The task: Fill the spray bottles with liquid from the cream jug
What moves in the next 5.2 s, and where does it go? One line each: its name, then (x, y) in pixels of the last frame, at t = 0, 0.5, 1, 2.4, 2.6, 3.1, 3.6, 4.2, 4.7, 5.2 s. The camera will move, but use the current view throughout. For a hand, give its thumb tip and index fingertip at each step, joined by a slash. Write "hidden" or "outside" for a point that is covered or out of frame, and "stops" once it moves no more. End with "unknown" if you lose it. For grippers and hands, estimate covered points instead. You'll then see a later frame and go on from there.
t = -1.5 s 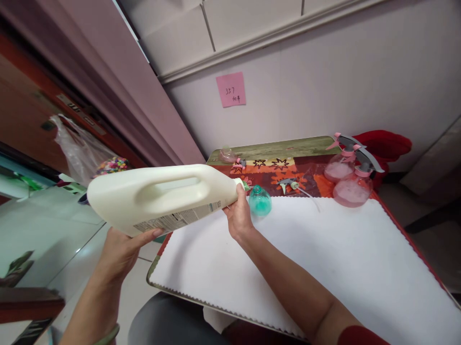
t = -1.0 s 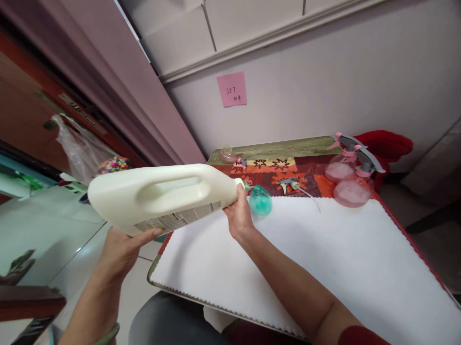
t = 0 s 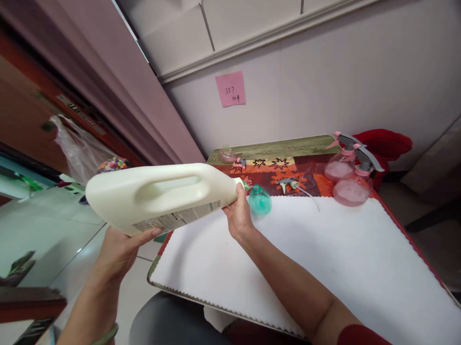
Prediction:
cream plastic jug: (162, 197) (162, 197) (162, 197) (190, 206) (201, 201) (188, 215) (174, 226) hidden hidden hidden
left hand: (162, 228)/(150, 197) (162, 228)/(151, 200) (162, 228)/(151, 199) (194, 242)/(189, 240) (193, 245)/(189, 243) (189, 241)/(169, 239) (170, 237)/(167, 235) unknown
right hand: (240, 184)/(230, 181) (240, 183)/(230, 181) (240, 183)/(230, 180) (195, 224)/(212, 194) (200, 216)/(219, 191) (192, 230)/(206, 198) (187, 245)/(195, 193) (148, 305)/(147, 234) unknown

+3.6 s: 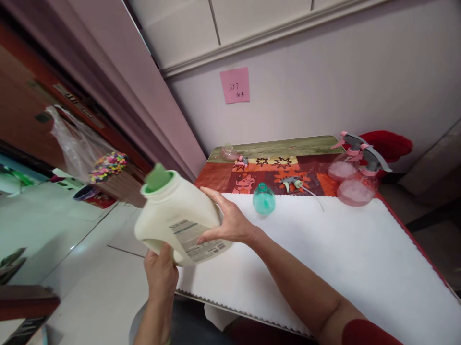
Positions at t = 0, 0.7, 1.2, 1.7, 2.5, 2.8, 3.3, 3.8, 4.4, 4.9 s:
cream plastic jug: (180, 222) hidden hidden hidden (192, 227) (196, 226) (185, 203) (184, 210) stops
grey and green spray head: (292, 183) (292, 183) (292, 183) (292, 183) (292, 183) (292, 183) (291, 182) (290, 182) (286, 139) (269, 155)
right hand: (195, 242)/(201, 189) (168, 306)/(162, 229) unknown

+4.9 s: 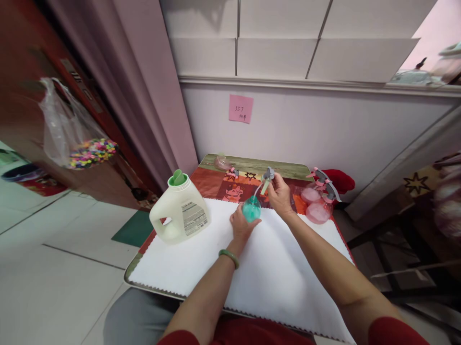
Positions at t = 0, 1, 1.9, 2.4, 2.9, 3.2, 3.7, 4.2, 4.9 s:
green translucent spray bottle: (251, 210) (244, 222) (239, 236) (239, 230) (245, 224) (243, 227) (281, 211) (288, 210) (295, 210)
grey and green spray head: (268, 177) (275, 184) (277, 194) (287, 196) (291, 190) (292, 192) (295, 192) (299, 194) (304, 196)
left hand: (259, 219)/(245, 204) (224, 211)/(251, 217) (222, 219)/(251, 242) (251, 259)/(212, 224) (245, 242)/(230, 215) (258, 247)/(217, 220) (234, 245)/(229, 231) (231, 242)/(225, 228) (224, 249)/(220, 230)
right hand: (263, 184)/(263, 178) (263, 183)/(248, 182) (264, 194)/(254, 199) (270, 185)/(261, 195) (269, 186)/(262, 192) (271, 184)/(260, 193) (284, 190)/(285, 188) unknown

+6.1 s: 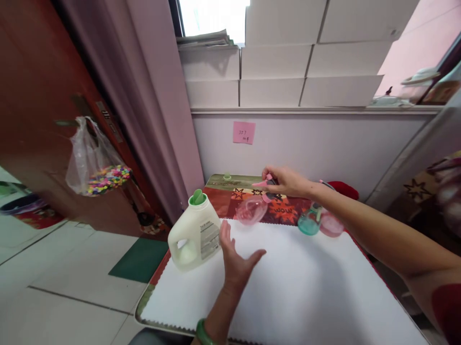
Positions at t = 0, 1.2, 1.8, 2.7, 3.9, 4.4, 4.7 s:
cream plastic jug: (196, 234) (196, 234) (196, 234) (196, 234) (198, 235) (197, 237) (191, 245)
pink translucent spray bottle: (251, 211) (259, 266) (272, 279) (263, 228) stops
grey and pink spray head: (267, 181) (298, 230) (291, 230) (313, 253) stops
left hand: (258, 248)/(229, 225) (236, 257)/(266, 263) (280, 295)/(269, 263) (273, 237)/(258, 219) (205, 309)/(201, 300) (201, 308)/(195, 300) (192, 296)/(177, 281)
right hand: (264, 188)/(264, 181) (280, 217)/(279, 238) (275, 218)/(280, 239) (316, 256)/(317, 252) (188, 215)/(205, 195) (201, 206)/(210, 201) unknown

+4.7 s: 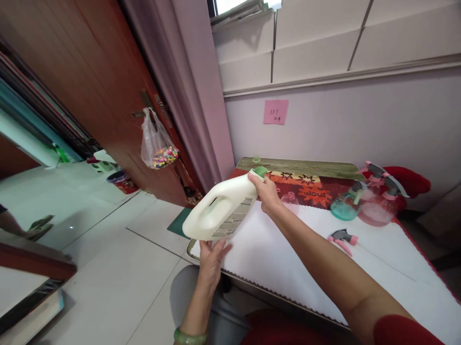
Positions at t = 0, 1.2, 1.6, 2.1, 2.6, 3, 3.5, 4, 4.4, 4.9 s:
cream plastic jug: (222, 209) (224, 202) (226, 196) (228, 190) (228, 188) (228, 187) (229, 184) (227, 184) stops
left hand: (223, 239)/(212, 230) (235, 219)/(223, 209) (237, 213)/(226, 202) (239, 207)/(225, 193) (240, 204)/(227, 190) (240, 202)/(229, 188) (242, 199)/(229, 183) stops

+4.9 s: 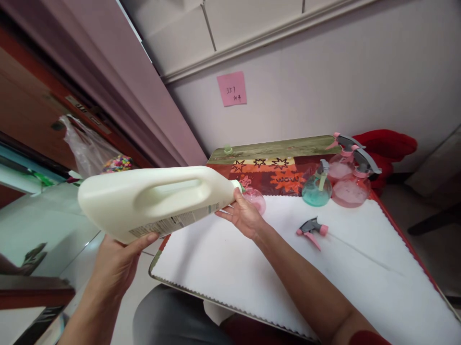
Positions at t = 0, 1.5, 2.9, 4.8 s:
cream plastic jug: (156, 202) (152, 201) (151, 191) (164, 168)
left hand: (160, 231)/(147, 206) (158, 231)/(135, 200) (158, 223)/(137, 193) (161, 205)/(140, 170)
right hand: (234, 187)/(223, 188) (236, 186)/(223, 187) (237, 184)/(223, 185) (242, 181)/(227, 181)

